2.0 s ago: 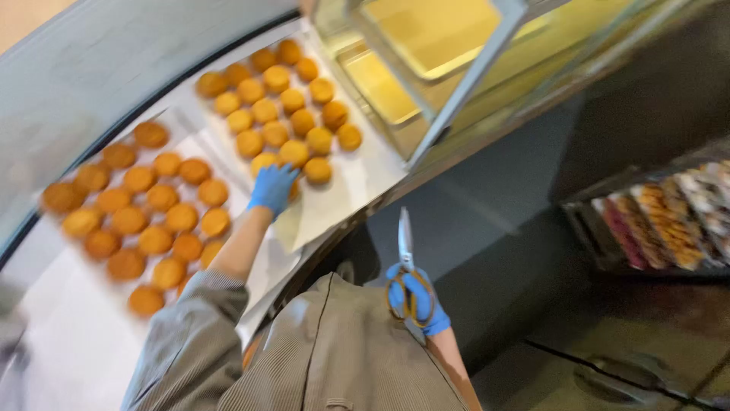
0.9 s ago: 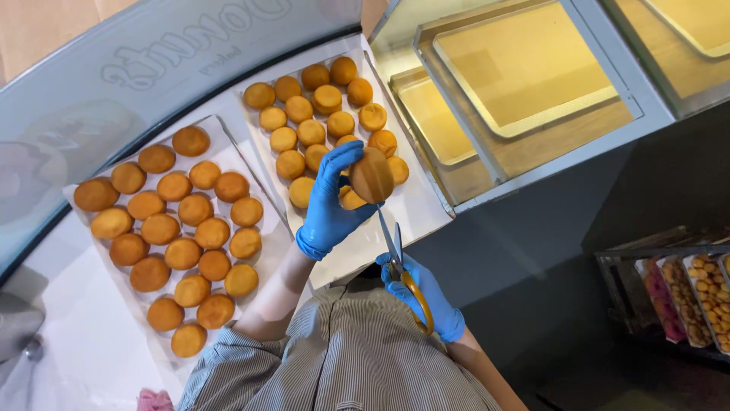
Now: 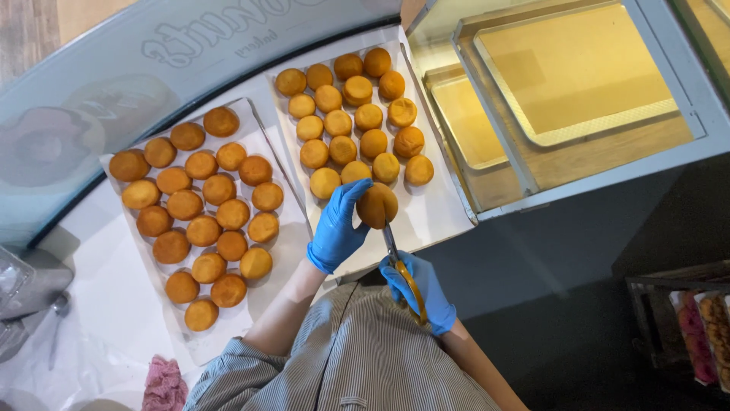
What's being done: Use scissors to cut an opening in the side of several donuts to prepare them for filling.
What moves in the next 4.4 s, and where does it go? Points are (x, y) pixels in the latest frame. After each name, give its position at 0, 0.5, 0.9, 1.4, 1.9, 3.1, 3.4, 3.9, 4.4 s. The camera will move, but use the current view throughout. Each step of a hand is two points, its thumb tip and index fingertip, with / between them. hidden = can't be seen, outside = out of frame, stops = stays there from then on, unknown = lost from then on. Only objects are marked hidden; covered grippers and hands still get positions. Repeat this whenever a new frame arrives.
yellow-handled scissors: (396, 260) (425, 273) (437, 276) (439, 273) (442, 264) (447, 280) (444, 266) (459, 268) (465, 260)
golden round donut: (376, 205) (344, 223) stops
golden round donut: (435, 191) (435, 191) (379, 195) (436, 186) (444, 207) (369, 232) stops
golden round donut: (419, 170) (419, 170) (419, 170) (419, 170) (419, 170) (418, 171) (442, 184) (464, 185) (460, 209)
left hand: (372, 222)/(368, 184) (347, 233)/(347, 202) (382, 207)/(372, 191) (427, 208)/(418, 167) (436, 229)/(426, 193) (414, 186)/(421, 159) (441, 206)/(444, 169) (459, 209)/(459, 162) (462, 235)/(452, 182)
right hand: (383, 270)/(383, 268) (412, 282)/(417, 285) (427, 281)/(422, 281) (435, 282)/(418, 269) (429, 267)/(426, 274) (434, 277)/(433, 280) (432, 268)/(431, 262) (446, 272)/(441, 259) (446, 266)/(448, 262)

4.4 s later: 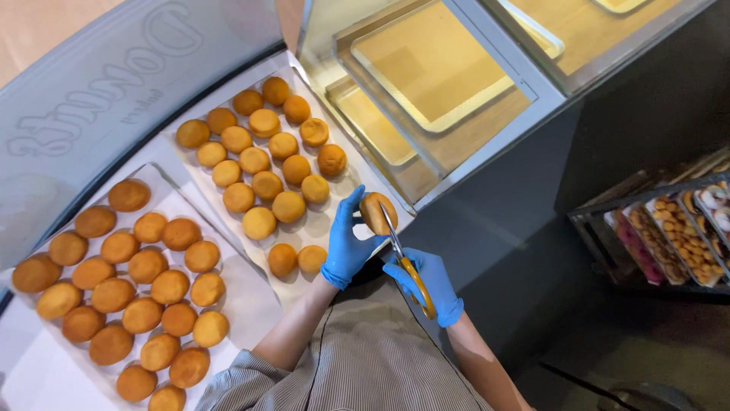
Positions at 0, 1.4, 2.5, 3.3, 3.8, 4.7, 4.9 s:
yellow-handled scissors: (401, 258) (386, 276) (362, 272) (369, 267) (384, 267) (378, 261) (370, 263)
golden round donut: (379, 213) (347, 248) stops
pale golden round donut: (259, 223) (277, 237) (325, 228) (268, 238) stops
golden round donut: (289, 207) (289, 207) (289, 207) (289, 207) (289, 203) (345, 224) (340, 225)
left hand: (390, 237)/(364, 190) (289, 242)/(264, 223) (335, 242)/(316, 209) (272, 240)/(262, 216) (290, 214)/(284, 193) (358, 247)/(338, 207) (349, 243)/(329, 200)
right hand: (385, 270)/(388, 265) (373, 290)/(375, 282) (342, 288)/(347, 266) (356, 281)/(360, 278) (372, 277)/(366, 269) (360, 270)/(360, 267) (355, 272)/(353, 267)

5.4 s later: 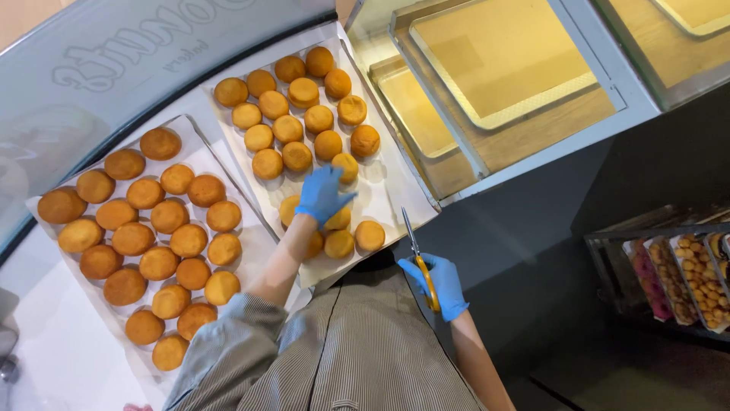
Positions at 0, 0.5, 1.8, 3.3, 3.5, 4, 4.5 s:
yellow-handled scissors: (419, 258) (423, 261) (434, 254) (428, 246) (426, 243) (455, 260) (424, 257)
golden round donut: (344, 168) (392, 178) (391, 212) (397, 223) stops
browned round donut: (365, 142) (365, 142) (365, 142) (414, 202) (412, 205) (418, 208) (418, 208)
golden round donut: (328, 145) (328, 145) (328, 145) (328, 145) (328, 145) (328, 145) (376, 166)
left hand: (352, 205)/(347, 177) (396, 196)/(388, 158) (383, 219)/(397, 198) (418, 229)/(406, 180) (407, 223)/(406, 181) (390, 166)/(382, 141) (380, 186)/(371, 146)
right hand: (401, 265)/(407, 266) (411, 267)/(406, 248) (417, 255)/(426, 263) (410, 252)/(411, 253) (411, 250)/(411, 248) (438, 264)/(440, 264) (413, 267)/(409, 246)

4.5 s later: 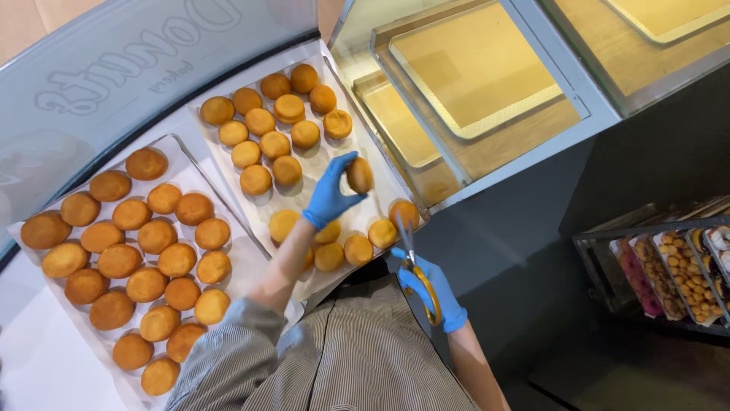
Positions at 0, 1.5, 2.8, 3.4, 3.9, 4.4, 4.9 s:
yellow-handled scissors: (412, 264) (422, 260) (396, 265) (399, 255) (422, 262) (395, 263) (389, 268)
golden round donut: (359, 175) (350, 220) stops
golden round donut: (286, 171) (286, 171) (369, 194) (379, 213) (373, 204) stops
golden round donut: (255, 180) (255, 180) (255, 180) (255, 180) (255, 180) (298, 178) (350, 190)
left hand: (366, 195)/(355, 156) (338, 182)/(333, 159) (373, 214)/(364, 175) (377, 226)/(374, 182) (322, 168)/(307, 160) (313, 191)/(290, 165) (362, 208)/(341, 166)
right hand: (401, 274)/(396, 253) (406, 266)/(408, 264) (381, 277)/(379, 251) (382, 259)/(383, 265) (406, 268)/(408, 271) (381, 274)/(381, 262) (372, 282)/(370, 261)

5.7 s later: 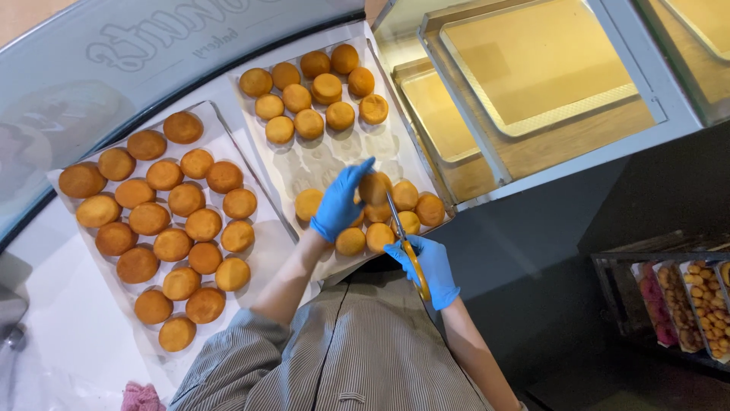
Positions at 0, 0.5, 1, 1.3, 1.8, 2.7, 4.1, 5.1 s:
yellow-handled scissors: (405, 243) (421, 246) (420, 247) (417, 247) (416, 254) (402, 235) (415, 245) (434, 235)
golden round donut: (374, 188) (337, 183) stops
golden round donut: (279, 130) (281, 127) (300, 141) (354, 153) (387, 170) (377, 187) hidden (372, 179)
golden round donut: (309, 124) (309, 124) (309, 124) (309, 124) (309, 124) (309, 124) (400, 184) (392, 170)
left hand: (367, 200)/(369, 158) (301, 135)/(285, 124) (310, 154)/(282, 131) (363, 177)/(345, 132) (392, 194)/(380, 146) (370, 199)/(374, 160) (396, 205)/(391, 163) (390, 159)/(394, 137)
right hand: (389, 248)/(394, 251) (405, 253)/(407, 256) (407, 255)/(405, 248) (401, 256)/(399, 235) (398, 265)/(398, 239) (386, 239)/(391, 246) (403, 253)/(395, 230) (424, 240)/(419, 248)

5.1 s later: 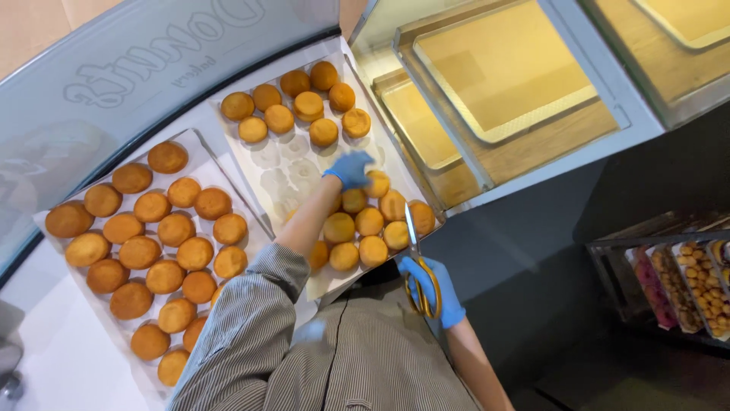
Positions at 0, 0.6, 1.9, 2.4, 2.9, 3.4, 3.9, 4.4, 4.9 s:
yellow-handled scissors: (416, 257) (421, 273) (392, 270) (420, 261) (436, 276) (407, 277) (392, 276) (389, 265) (402, 274)
golden round donut: (323, 132) (339, 160) (377, 231) (384, 160) (386, 170) stops
golden round donut: (356, 123) (356, 123) (356, 123) (356, 123) (358, 140) (369, 205) (372, 233) (291, 203) (291, 204)
left hand: (371, 179)/(374, 156) (351, 173)/(331, 144) (377, 246)/(365, 202) (374, 160)/(385, 137) (358, 156)/(357, 134) (382, 219)/(363, 178) (378, 248)/(360, 202) (296, 203)/(282, 183) (269, 151)/(241, 140)
right hand: (407, 263)/(402, 271) (410, 278)/(403, 277) (377, 275)/(376, 272) (404, 268)/(409, 274) (422, 282)/(422, 275) (393, 289)/(387, 264) (376, 285)/(371, 269) (376, 278)/(380, 278) (387, 285)/(387, 277)

